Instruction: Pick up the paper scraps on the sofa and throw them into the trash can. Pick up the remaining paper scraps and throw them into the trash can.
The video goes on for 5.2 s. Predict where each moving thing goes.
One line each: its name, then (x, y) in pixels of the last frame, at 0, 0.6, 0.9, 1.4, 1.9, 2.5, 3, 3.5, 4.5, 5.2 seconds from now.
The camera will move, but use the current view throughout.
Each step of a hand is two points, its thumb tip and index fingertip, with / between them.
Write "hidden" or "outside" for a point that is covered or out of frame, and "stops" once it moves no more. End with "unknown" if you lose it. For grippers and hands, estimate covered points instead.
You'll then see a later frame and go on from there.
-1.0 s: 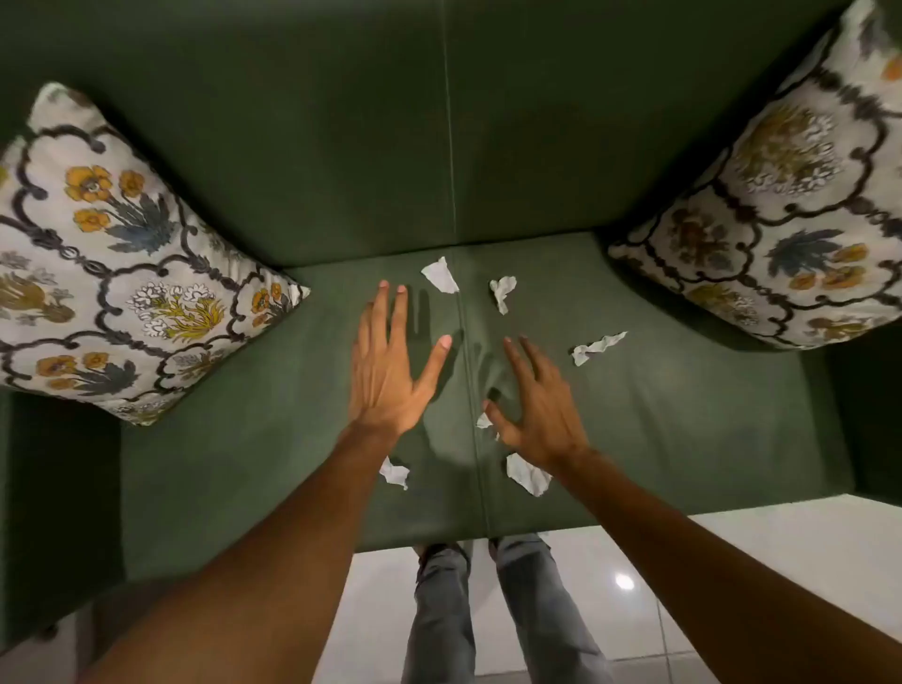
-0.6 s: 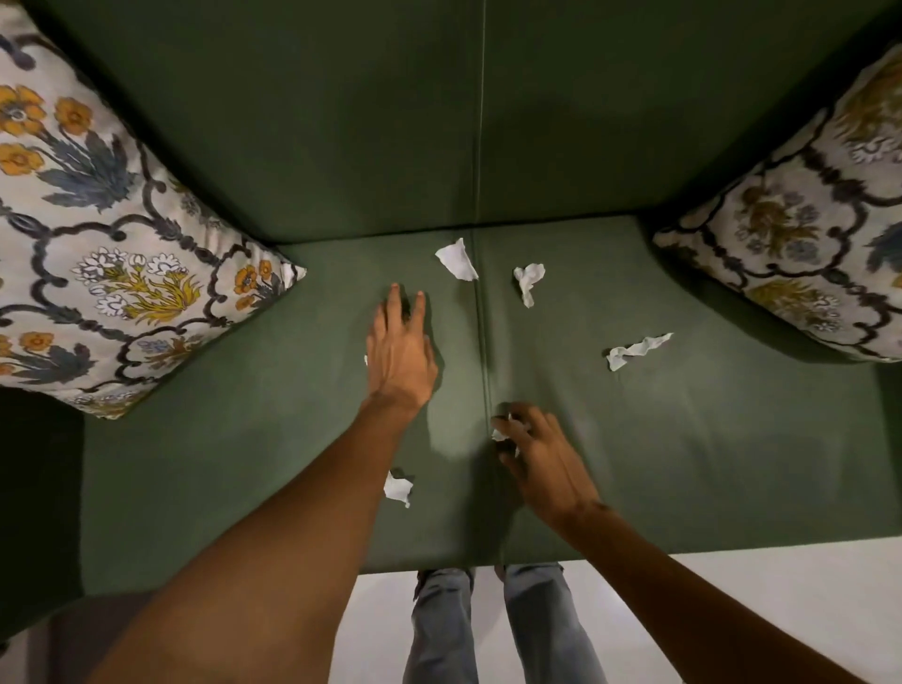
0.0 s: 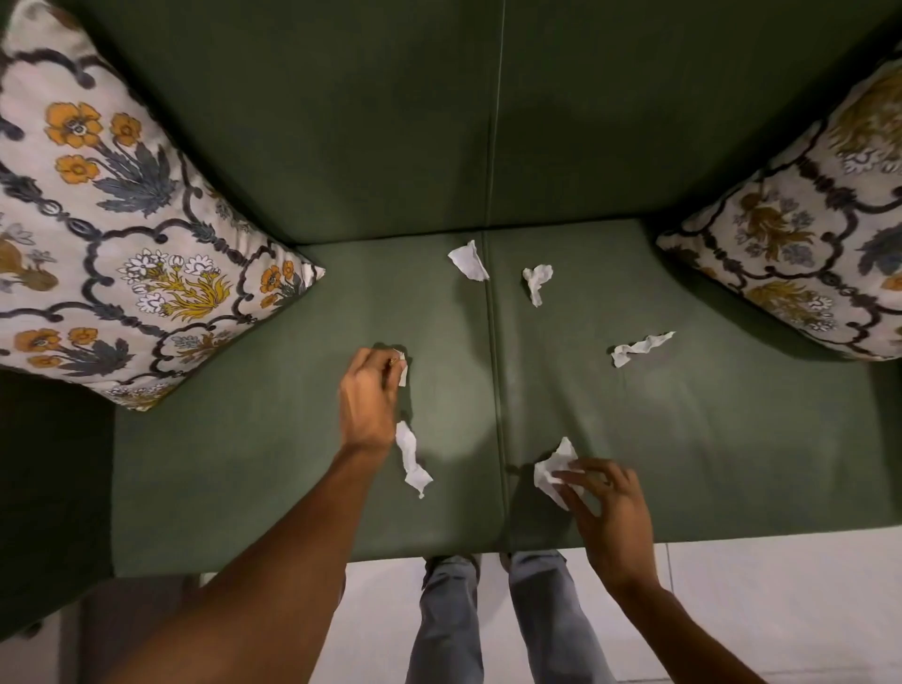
small white paper scrap: (402, 368) (400, 399) (363, 419) (215, 661) hidden hidden hidden hidden hidden hidden
wide crumpled paper scrap: (555, 472) (519, 474) (438, 473) (205, 629) hidden hidden hidden hidden hidden hidden
long white paper strip: (411, 460) (411, 460) (411, 460) (411, 460) (411, 460) (411, 460) (411, 460) (407, 434) hidden hidden
twisted white paper scrap: (641, 347) (641, 347) (641, 347) (641, 347) (641, 347) (641, 347) (641, 347) (641, 347) (509, 305) (445, 440)
flat white paper scrap: (468, 261) (468, 261) (468, 261) (468, 261) (468, 261) (468, 261) (468, 261) (468, 261) (479, 271) (393, 437)
knotted white paper scrap: (537, 282) (537, 282) (537, 282) (537, 282) (537, 282) (537, 282) (537, 282) (537, 282) (530, 277) (430, 413)
left hand: (396, 367)/(398, 365) (404, 404)/(412, 399) (373, 431)/(362, 409) (217, 643)/(214, 640) outside outside/(167, 672) (262, 559)/(237, 537) (443, 461)/(406, 434) (471, 285)/(481, 278) (390, 446)/(384, 439)
right hand: (561, 498)/(558, 482) (533, 475)/(533, 462) (455, 454)/(455, 446) (260, 600)/(261, 572) outside outside/(231, 652) (307, 551)/(308, 504) (591, 389)/(591, 352) (512, 303)/(519, 294) (435, 408)/(433, 410)

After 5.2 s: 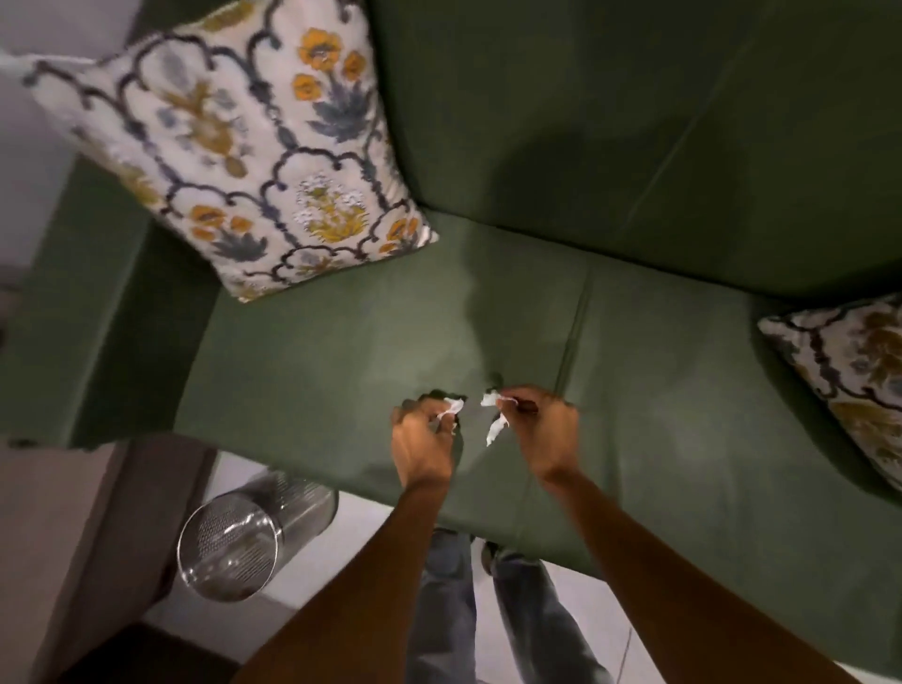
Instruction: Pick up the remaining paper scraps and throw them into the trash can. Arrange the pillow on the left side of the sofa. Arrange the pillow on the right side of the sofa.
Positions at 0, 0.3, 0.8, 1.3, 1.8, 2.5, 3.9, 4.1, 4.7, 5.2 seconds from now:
twisted white paper scrap: (496, 429) (406, 467) hidden hidden hidden hidden hidden hidden hidden hidden
flat white paper scrap: (451, 408) (359, 462) hidden hidden hidden hidden hidden hidden hidden hidden
knotted white paper scrap: (493, 399) (390, 442) hidden hidden hidden hidden hidden hidden hidden hidden
floral patterned pillow: (254, 148) (254, 148) (254, 148) (254, 148) (254, 148) (285, 154) (380, 206) stops
floral patterned pillow: (850, 374) (850, 374) (850, 374) (850, 374) (850, 374) (850, 374) (850, 374) (850, 374) (850, 374) outside
left hand: (447, 414)/(443, 407) (359, 476)/(355, 470) (209, 565)/(209, 560) (201, 588)/(192, 562) (206, 520)/(193, 505) (202, 273)/(195, 290) (429, 283)/(415, 309) (521, 275)/(491, 292) outside/(827, 329) outside
right hand: (502, 397)/(498, 398) (391, 441)/(392, 437) (242, 532)/(237, 532) (244, 580)/(235, 554) (267, 528)/(254, 511) (324, 228)/(388, 213) (481, 271)/(543, 267) (569, 303)/(627, 300) outside outside

